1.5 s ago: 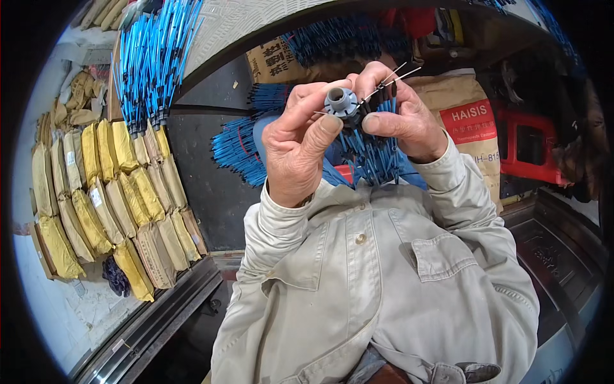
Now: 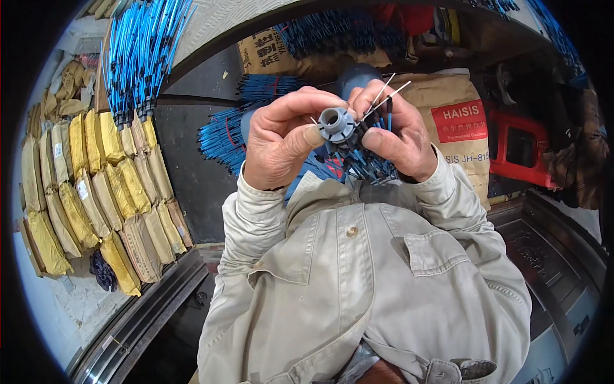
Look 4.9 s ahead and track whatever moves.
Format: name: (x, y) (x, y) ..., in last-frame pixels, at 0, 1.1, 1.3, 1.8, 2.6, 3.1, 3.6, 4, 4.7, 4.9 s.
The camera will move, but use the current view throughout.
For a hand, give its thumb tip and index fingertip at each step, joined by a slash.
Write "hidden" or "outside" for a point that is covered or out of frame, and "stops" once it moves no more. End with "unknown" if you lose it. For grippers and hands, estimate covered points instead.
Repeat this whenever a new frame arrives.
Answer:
blue umbrella rib assembly with gray hub: (355, 144) (367, 94) (356, 92) (355, 85) (355, 86) (361, 84) (354, 90) (353, 99) (374, 99) (374, 103)
left hand: (318, 141)/(340, 105) (359, 95)/(345, 56) (339, 84)/(324, 51) (336, 75)/(321, 43) (332, 66)/(323, 44) (341, 64)/(331, 42) (328, 71)/(322, 49) (354, 88)/(335, 58) (361, 83)/(356, 61) (366, 84)/(356, 62)
right hand: (368, 142)/(353, 119) (352, 101)/(369, 90) (359, 97)/(371, 84) (354, 89)/(357, 72) (353, 103)/(364, 70) (365, 96)/(366, 64) (362, 91)/(350, 60) (367, 110)/(359, 81) (382, 97)/(373, 70) (384, 102)/(370, 76)

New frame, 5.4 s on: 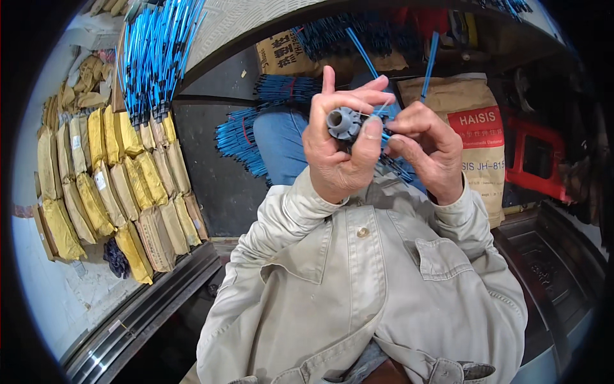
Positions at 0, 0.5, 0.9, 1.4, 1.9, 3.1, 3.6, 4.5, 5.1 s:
blue umbrella rib assembly with gray hub: (369, 136) (261, 158) (229, 191) (231, 175) (228, 173) (249, 190) (242, 195) (236, 181) (236, 174)
yellow-handled cutting pliers: hidden outside outside (234, 156) (241, 157) (249, 186) (229, 200) (244, 195) (260, 183)
left hand: (377, 122)/(364, 103) (214, 143)/(193, 139) (242, 178)/(222, 176) (246, 160)/(223, 158) (245, 164)/(219, 160) (264, 189)/(248, 162) (270, 218)/(258, 177) (262, 210)/(259, 167) (262, 204)/(262, 158)
right hand: (392, 144)/(391, 128) (400, 38)/(395, 28) outside (295, 148)/(272, 131) (315, 144)/(286, 134) (314, 200)/(326, 154) (305, 202)/(287, 156) (344, 216)/(314, 184) (345, 193)/(316, 149)

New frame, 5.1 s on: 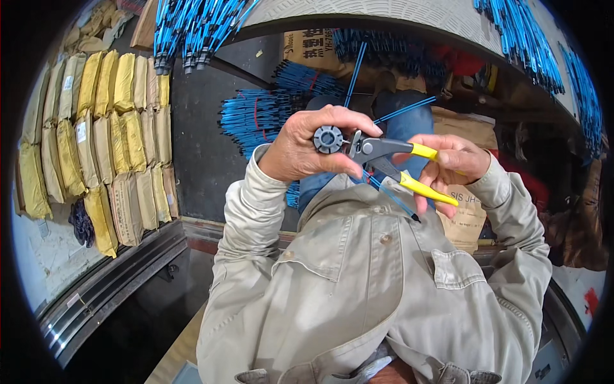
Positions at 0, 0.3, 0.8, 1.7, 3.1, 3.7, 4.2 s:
blue umbrella rib assembly with gray hub: (331, 142) (332, 135) (322, 146) (317, 157) (308, 169) (320, 178) (298, 171)
yellow-handled cutting pliers: (398, 161) (397, 147) (390, 134) (385, 139) (342, 121) (391, 103) (343, 110)
left hand: (361, 186)/(373, 134) (369, 171)/(368, 121) (364, 176)/(354, 125) (364, 184)/(351, 130) (347, 162)/(315, 124) (356, 179)/(342, 160) (333, 171)/(319, 158)
right hand: (438, 193)/(420, 144) (428, 169)/(409, 142) (426, 148)/(413, 128) (413, 135)/(404, 124) (327, 153)/(326, 136) (352, 169)/(351, 153) (353, 146)/(341, 126)

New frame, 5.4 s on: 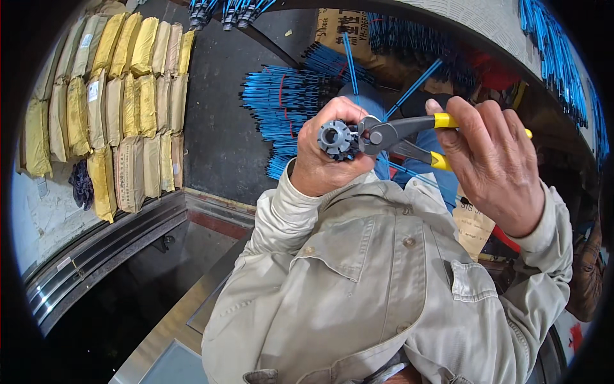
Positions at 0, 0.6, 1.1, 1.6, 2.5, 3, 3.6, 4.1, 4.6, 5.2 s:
blue umbrella rib assembly with gray hub: (340, 141) (342, 141) (339, 143) (357, 159) (370, 141) (363, 138) (358, 142) (365, 133) (368, 139) (382, 139)
yellow-handled cutting pliers: (427, 139) (423, 120) (423, 126) (416, 178) (435, 164) (426, 154) (419, 142) (422, 127) (432, 143) (431, 142)
left hand: (375, 152)/(362, 124) (379, 151)/(367, 135) (377, 151)/(364, 134) (385, 208)/(398, 147) (403, 194)/(408, 129) (398, 188)/(397, 124) (403, 179)/(387, 124) (410, 158)/(391, 108) (393, 178)/(383, 121) (390, 181)/(394, 114)
right hand: (465, 146)/(442, 111) (423, 88)/(412, 81) (428, 117)/(429, 107) (456, 211)/(429, 179) (476, 205)/(452, 158) (460, 180)/(446, 144) (444, 158)/(456, 143) (452, 142)/(465, 131) (453, 178)/(457, 160) (443, 166)/(449, 154)

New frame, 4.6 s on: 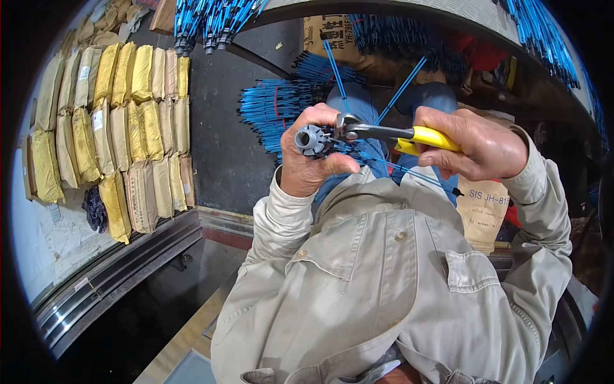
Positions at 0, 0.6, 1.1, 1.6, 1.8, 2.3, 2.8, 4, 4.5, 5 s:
blue umbrella rib assembly with gray hub: (328, 144) (335, 142) (360, 160) (356, 154) (356, 154) (373, 157) (273, 160) (350, 152) (358, 148) (357, 172)
yellow-handled cutting pliers: (401, 136) (404, 136) (450, 149) (441, 145) (438, 152) (486, 31) outside stops
left hand: (357, 177)/(343, 125) (344, 181)/(349, 115) (371, 206)/(385, 138) (374, 195)/(382, 140) (385, 189)/(379, 130) (411, 180)/(390, 122) (211, 153)/(216, 132) (318, 137)/(336, 123) (347, 142)/(343, 127) (354, 175)/(341, 154)
right hand: (421, 169)/(426, 149) (416, 158)/(420, 145) (473, 170)/(475, 150) (463, 167)/(458, 144) (448, 182)/(452, 161) (477, 48)/(486, 35) (415, 50)/(404, 22) (353, 183)/(351, 139) (358, 137)/(354, 130) (344, 158)/(351, 150)

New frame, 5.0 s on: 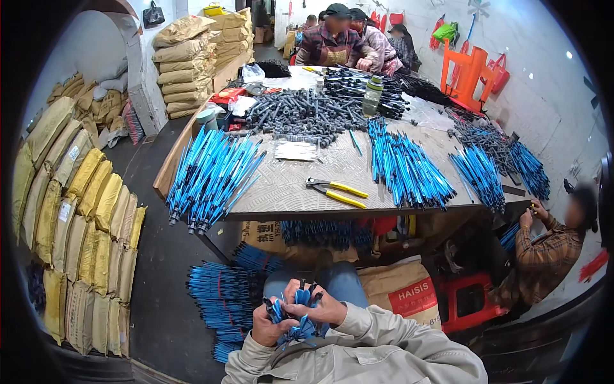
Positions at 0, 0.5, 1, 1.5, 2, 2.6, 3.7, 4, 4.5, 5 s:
blue umbrella rib assembly with gray hub: (296, 317) (296, 321) (296, 326) (299, 332) (283, 309) (279, 268) (292, 300) (301, 319) (306, 320) (312, 320)
gray plastic umbrella runner tube: hidden hidden hidden hidden hidden hidden (336, 163) (308, 254) (305, 310) (311, 315)
left hand: (294, 319)/(285, 310) (287, 318)/(288, 317) (288, 321)/(289, 325) (297, 338)/(290, 334) (283, 308)/(283, 299) (274, 271)/(280, 264) (285, 304)/(289, 298) (293, 323)/(296, 314) (303, 319)/(303, 306) (305, 322)/(307, 309)
right hand: (288, 308)/(291, 305) (293, 319)/(296, 315) (296, 321)/(298, 321) (295, 319)/(298, 319) (288, 300)/(289, 282) (325, 132)/(324, 132) (342, 175)/(341, 168) (309, 261)/(305, 228) (334, 284)/(305, 273) (327, 296)/(320, 267)

